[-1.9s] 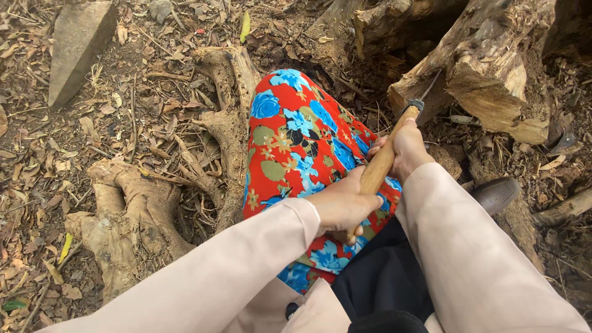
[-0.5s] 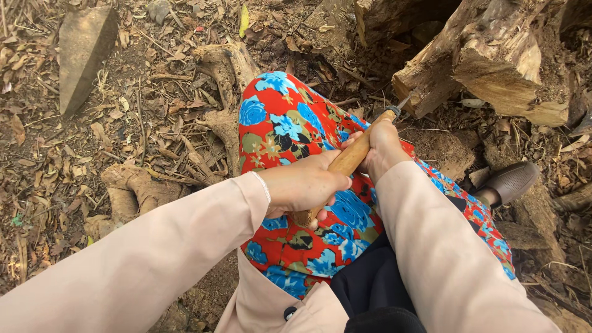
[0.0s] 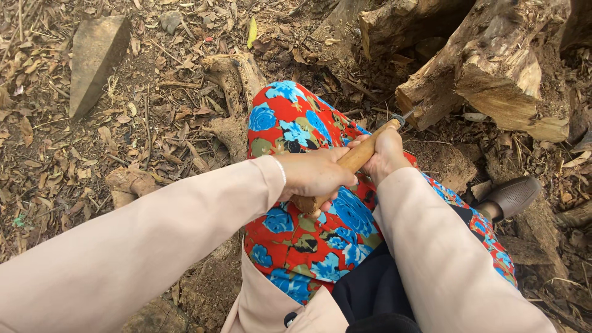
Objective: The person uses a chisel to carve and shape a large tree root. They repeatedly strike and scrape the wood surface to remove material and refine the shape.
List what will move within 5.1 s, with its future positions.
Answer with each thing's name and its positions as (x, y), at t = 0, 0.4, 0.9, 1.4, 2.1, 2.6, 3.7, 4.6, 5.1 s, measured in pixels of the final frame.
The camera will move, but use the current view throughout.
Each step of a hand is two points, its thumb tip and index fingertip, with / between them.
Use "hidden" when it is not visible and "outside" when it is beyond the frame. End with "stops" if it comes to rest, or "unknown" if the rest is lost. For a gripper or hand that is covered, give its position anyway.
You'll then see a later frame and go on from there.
wooden-handled chisel: (359, 154) (371, 152) (396, 165) (387, 162) (401, 168) (410, 147) (391, 162) (397, 158) (392, 162)
left hand: (353, 184)/(356, 171) (366, 174)/(370, 159) (400, 196)/(382, 157) (388, 182)/(388, 165) (406, 196)/(385, 162) (422, 158)/(417, 150) (402, 180)/(392, 156) (402, 171)/(397, 175) (401, 185)/(394, 168)
right hand: (393, 124)/(368, 135) (394, 125)/(376, 133) (407, 132)/(387, 142) (406, 134)/(392, 142) (420, 140)/(398, 150) (418, 128)/(406, 131) (406, 142)/(387, 149) (408, 140)/(387, 151) (401, 141)/(383, 149)

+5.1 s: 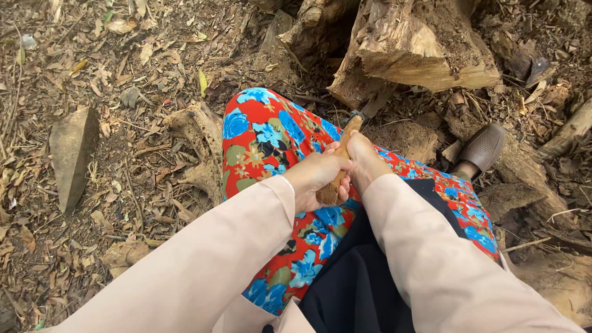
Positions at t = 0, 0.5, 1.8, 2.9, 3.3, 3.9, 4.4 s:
wooden-handled chisel: (344, 149) (351, 147) (348, 150) (361, 137) (367, 142) (364, 139) (372, 137)
left hand: (351, 166)/(342, 153) (355, 162)/(352, 165) (354, 156)/(347, 155) (364, 148)/(364, 157) (370, 158)/(367, 170) (370, 152)/(371, 161) (380, 142)/(379, 150)
right hand: (351, 128)/(336, 140) (359, 130)/(342, 144) (347, 137)/(338, 146) (368, 119)/(353, 132) (370, 127)/(357, 141) (368, 120)/(354, 136) (374, 115)/(362, 130)

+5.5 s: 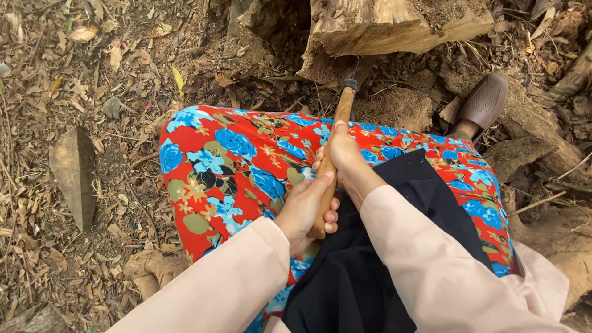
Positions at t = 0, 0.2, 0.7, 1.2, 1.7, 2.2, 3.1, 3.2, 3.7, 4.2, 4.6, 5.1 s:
wooden-handled chisel: (333, 145) (337, 141) (351, 130) (356, 125) (317, 163) (289, 144) (291, 137) (292, 137) (327, 133) (320, 141) (338, 130) (327, 133)
left hand: (330, 171)/(331, 184) (336, 160)/(338, 172) (352, 149)/(353, 161) (360, 143)/(359, 159) (320, 191)/(322, 204) (283, 169)/(280, 183) (283, 158)/(281, 175) (280, 158)/(280, 178) (332, 146)/(329, 165) (320, 158)/(320, 175) (347, 146)/(341, 149) (328, 142)/(329, 160)
right hand: (343, 119)/(326, 143) (347, 108)/(333, 129) (360, 102)/(345, 124) (363, 93)/(347, 116) (326, 133)/(316, 143) (309, 112)/(293, 129) (308, 111)/(293, 129) (308, 113)/(293, 133) (344, 106)/(325, 126) (335, 116)/(320, 133) (349, 103)/(334, 124) (342, 107)/(325, 124)

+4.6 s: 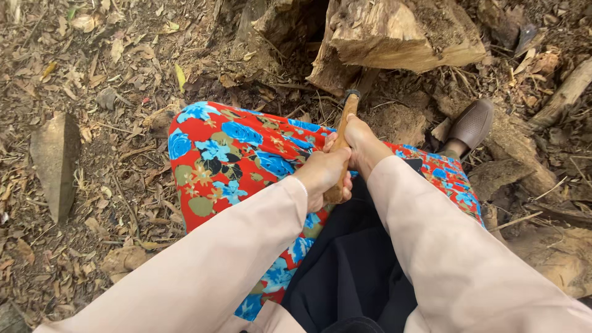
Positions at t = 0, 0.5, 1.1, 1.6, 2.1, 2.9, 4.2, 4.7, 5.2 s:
wooden-handled chisel: (341, 138) (330, 140) (321, 155) (349, 122) (333, 153) (335, 144) (294, 157) (285, 141) (319, 144)
left hand: (351, 152)/(345, 155) (334, 147)/(333, 165) (317, 172)/(316, 191) (351, 130)/(353, 138) (328, 177)/(323, 193) (331, 164)/(328, 181) (291, 171)/(291, 182) (279, 151)/(276, 163) (319, 153)/(319, 163)
right hand: (352, 115)/(336, 133) (345, 119)/(327, 133) (336, 127)/(317, 148) (356, 102)/(341, 118) (348, 128)/(330, 148) (350, 117)/(329, 138) (312, 126)/(298, 140) (304, 114)/(290, 126) (317, 123)/(309, 133)

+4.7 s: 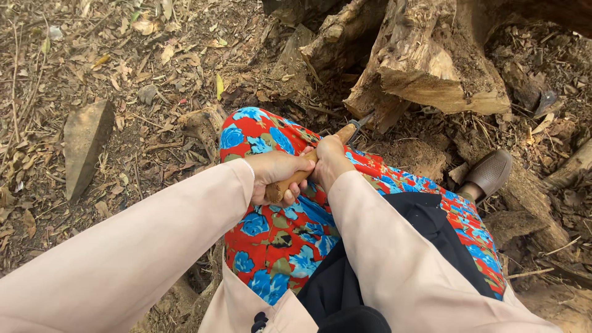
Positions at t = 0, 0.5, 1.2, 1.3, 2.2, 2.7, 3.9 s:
wooden-handled chisel: (317, 155) (349, 163) (360, 163) (355, 167) (369, 166) (359, 169) (329, 176)
left hand: (314, 161)/(309, 172) (351, 169)/(349, 178) (369, 174)/(359, 161) (361, 177)/(357, 173) (379, 173)/(374, 169) (365, 174)/(367, 180) (319, 184)/(327, 188)
right hand: (336, 136)/(321, 145) (348, 145)/(338, 153) (366, 147)/(357, 155) (365, 149)/(353, 159) (372, 144)/(361, 155) (372, 145)/(359, 156) (342, 147)/(328, 158)

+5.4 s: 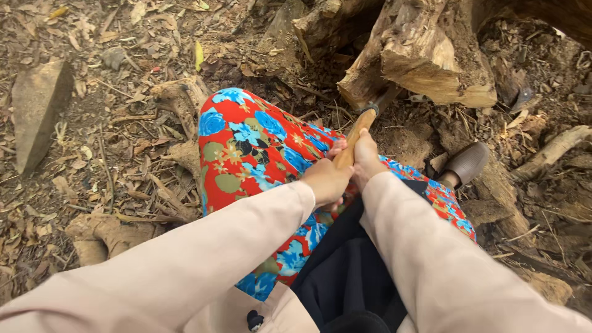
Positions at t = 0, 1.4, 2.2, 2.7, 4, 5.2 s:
wooden-handled chisel: (350, 150) (374, 145) (354, 169) (368, 157) (365, 136) (332, 150)
left hand: (350, 172)/(337, 183) (383, 156)/(379, 170) (356, 179)/(355, 199) (374, 173)/(367, 186) (374, 143)/(369, 152) (329, 160)/(329, 173)
right hand: (361, 123)/(344, 136) (383, 123)/(372, 135) (368, 137)/(351, 155) (378, 134)/(360, 150) (372, 117)/(363, 127) (348, 119)/(335, 133)

